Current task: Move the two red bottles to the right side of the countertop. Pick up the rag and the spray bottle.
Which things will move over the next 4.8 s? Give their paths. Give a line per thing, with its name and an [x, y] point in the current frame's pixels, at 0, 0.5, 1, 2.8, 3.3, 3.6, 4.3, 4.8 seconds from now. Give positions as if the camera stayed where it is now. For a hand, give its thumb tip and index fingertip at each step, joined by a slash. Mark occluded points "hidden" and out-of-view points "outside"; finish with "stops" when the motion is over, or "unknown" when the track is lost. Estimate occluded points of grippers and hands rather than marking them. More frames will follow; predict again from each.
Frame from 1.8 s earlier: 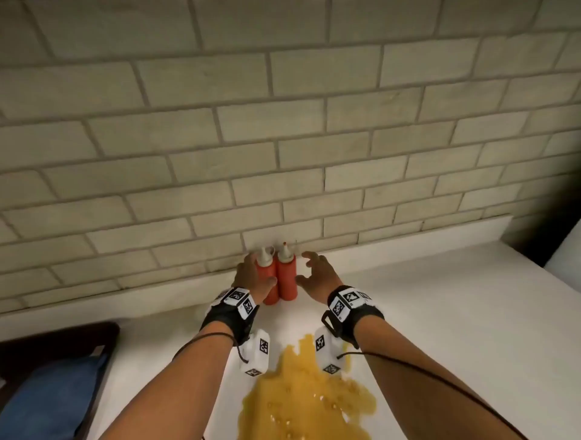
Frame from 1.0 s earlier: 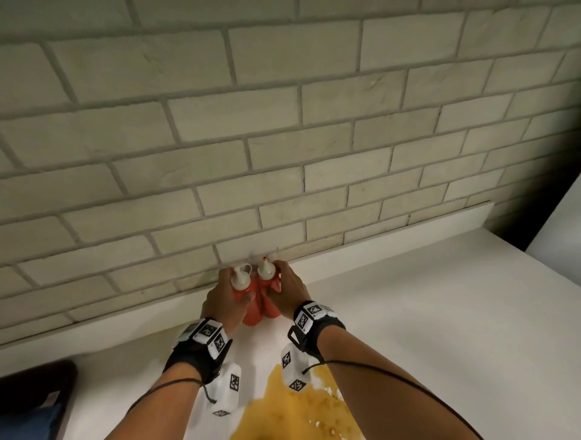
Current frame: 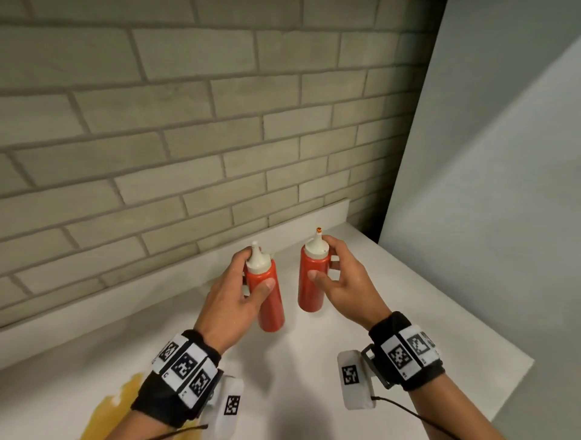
red squeeze bottle: [266, 291] [298, 254] [288, 240] [297, 231] stops
red squeeze bottle: [313, 274] [333, 238] [313, 233] [314, 223] stops
left hand: [271, 283]/[259, 252] [317, 236]/[307, 219] [305, 223]/[295, 206] unknown
right hand: [310, 273]/[319, 239] [339, 230]/[341, 207] [320, 220]/[320, 204] unknown

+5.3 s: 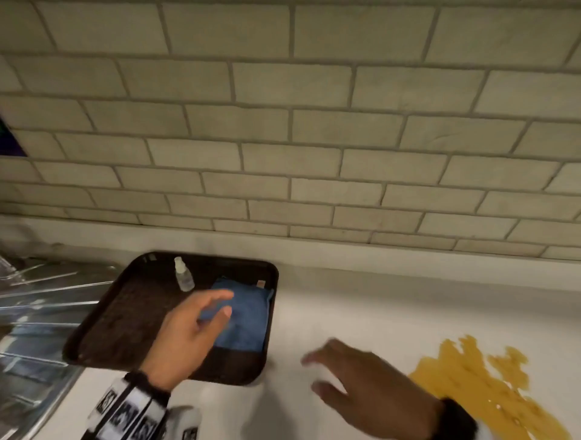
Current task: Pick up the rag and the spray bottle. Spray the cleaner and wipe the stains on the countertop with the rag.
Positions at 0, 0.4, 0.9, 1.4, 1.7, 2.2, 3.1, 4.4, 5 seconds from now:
blue rag: [240, 314] [240, 314] [218, 314] [255, 319] [285, 358] outside outside [509, 373] [522, 353]
small clear spray bottle: [184, 275] [182, 272] [178, 269] [208, 295] [225, 336] [379, 439] hidden [448, 341] [442, 330]

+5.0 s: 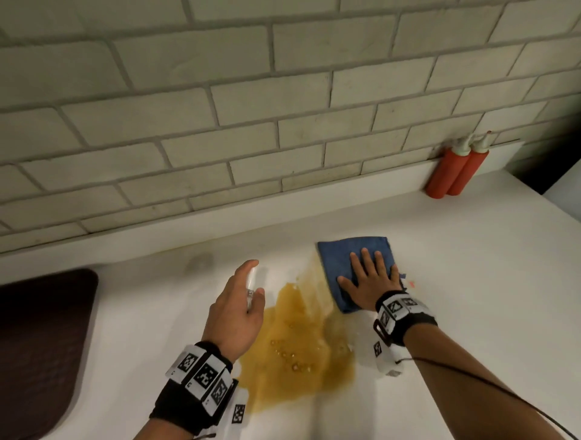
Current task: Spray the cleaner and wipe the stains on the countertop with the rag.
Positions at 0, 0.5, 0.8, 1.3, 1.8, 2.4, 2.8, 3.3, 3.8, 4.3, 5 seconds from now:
blue rag: [358, 269] [337, 261] [317, 270] [284, 251] [287, 253] [287, 284] [360, 325] [356, 320] [343, 327] [308, 269] [286, 285]
small clear spray bottle: [251, 292] [251, 268] [239, 256] [226, 253] [213, 263] [232, 290] [226, 312] [243, 327] [231, 277] [218, 254] [196, 286]
left hand: [261, 288]/[259, 260] [259, 267]/[260, 240] [248, 258]/[247, 233] [234, 256]/[233, 232] [223, 263]/[223, 239] [241, 287]/[246, 261] [238, 309]/[240, 283] [252, 325]/[255, 306] [237, 276]/[239, 260] [221, 255]/[221, 242] [204, 285]/[207, 267]
right hand: [339, 278]/[354, 255] [316, 269]/[331, 247] [300, 282]/[312, 254] [264, 263]/[276, 238] [266, 266]/[279, 239] [269, 299]/[281, 268] [342, 336]/[356, 307] [334, 330]/[350, 299] [316, 338]/[334, 307] [286, 277]/[301, 254] [266, 302]/[277, 271]

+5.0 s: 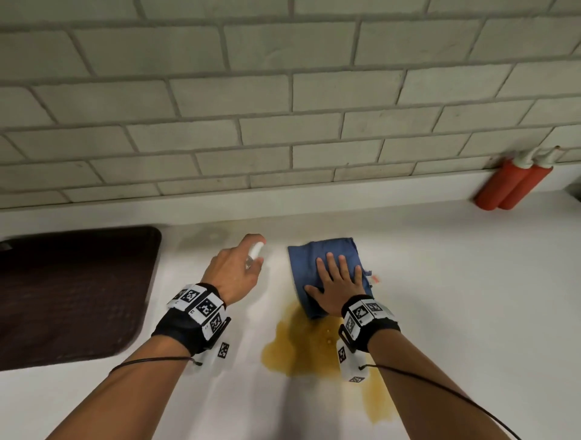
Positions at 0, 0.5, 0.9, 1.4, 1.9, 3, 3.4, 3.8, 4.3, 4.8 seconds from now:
blue rag: [328, 273] [389, 332] [443, 424] [385, 327] [373, 295] [333, 256] [292, 281] [269, 266] [343, 279] [284, 279]
small clear spray bottle: [253, 256] [265, 315] [290, 345] [319, 344] [314, 271] [259, 229] [229, 261] [215, 252] [224, 246] [210, 277]
left hand: [261, 257]/[265, 241] [275, 313]/[277, 295] [300, 345]/[304, 326] [327, 349]/[331, 333] [318, 273]/[323, 259] [268, 229]/[268, 219] [239, 262]/[244, 240] [224, 253]/[229, 226] [232, 247]/[236, 225] [220, 276]/[225, 252]
right hand: [308, 285]/[320, 259] [366, 344]/[383, 311] [412, 439]/[428, 412] [361, 337]/[375, 306] [352, 302]/[366, 276] [310, 262]/[325, 242] [277, 293]/[287, 264] [248, 276]/[258, 249] [318, 284]/[341, 263] [256, 288]/[273, 262]

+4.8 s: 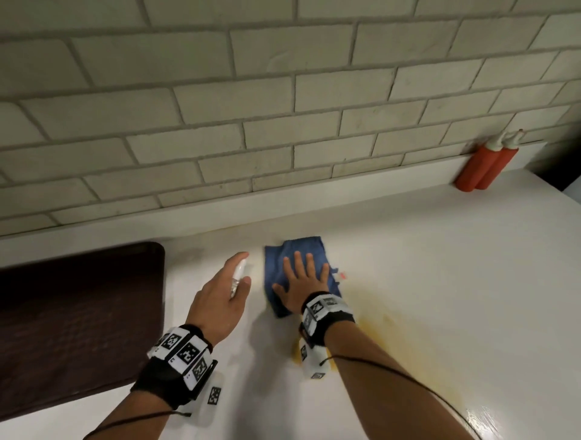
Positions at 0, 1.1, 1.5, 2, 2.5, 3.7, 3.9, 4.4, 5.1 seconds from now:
blue rag: [300, 273] [461, 387] [340, 357] [385, 418] [445, 369] [505, 388] [496, 395] [434, 396] [381, 404]
small clear spray bottle: [237, 279] [309, 394] [260, 398] [245, 356] [335, 393] outside outside outside outside
left hand: [248, 276]/[248, 252] [323, 387]/[311, 349] [269, 395]/[262, 367] [250, 355]/[252, 334] [342, 391]/[345, 372] outside/[343, 418] outside outside/[304, 411] [255, 429]/[257, 391]
right hand: [275, 286]/[286, 259] [429, 395]/[436, 358] [315, 379]/[321, 337] outside/[369, 396] [418, 384]/[430, 342] [475, 404]/[480, 360] [476, 422]/[461, 366] [404, 416]/[405, 362] [354, 434]/[357, 373]

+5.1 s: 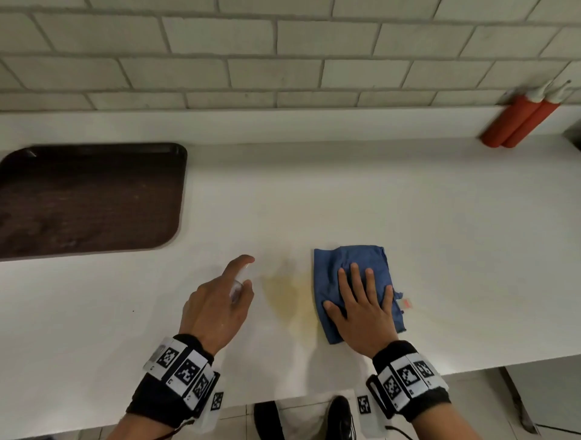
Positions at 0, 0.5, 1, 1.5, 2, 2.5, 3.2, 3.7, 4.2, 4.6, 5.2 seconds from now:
blue rag: [356, 290] [311, 256] [409, 278] [318, 319] [246, 291] [374, 281] [415, 296] [312, 257] [272, 268] [367, 245] [441, 250]
small clear spray bottle: [237, 289] [226, 286] [261, 300] [244, 330] [188, 337] [245, 315] [313, 333] [217, 327] [210, 272] [239, 266] [351, 282]
left hand: [249, 279]/[253, 254] [234, 284]/[237, 262] [270, 297]/[270, 267] [251, 328]/[254, 302] [200, 325]/[192, 295] [255, 310]/[253, 278] [321, 334]/[325, 310] [228, 326]/[229, 301] [220, 275]/[222, 254] [250, 267]/[254, 250] [358, 281]/[362, 266]
right hand: [329, 302]/[340, 271] [285, 270]/[297, 239] [389, 292]/[397, 257] [305, 356]/[305, 316] [218, 324]/[226, 279] [357, 296]/[369, 261] [391, 312]/[392, 275] [283, 278]/[294, 243] [252, 288]/[260, 251] [346, 257]/[359, 229] [417, 260]/[425, 237]

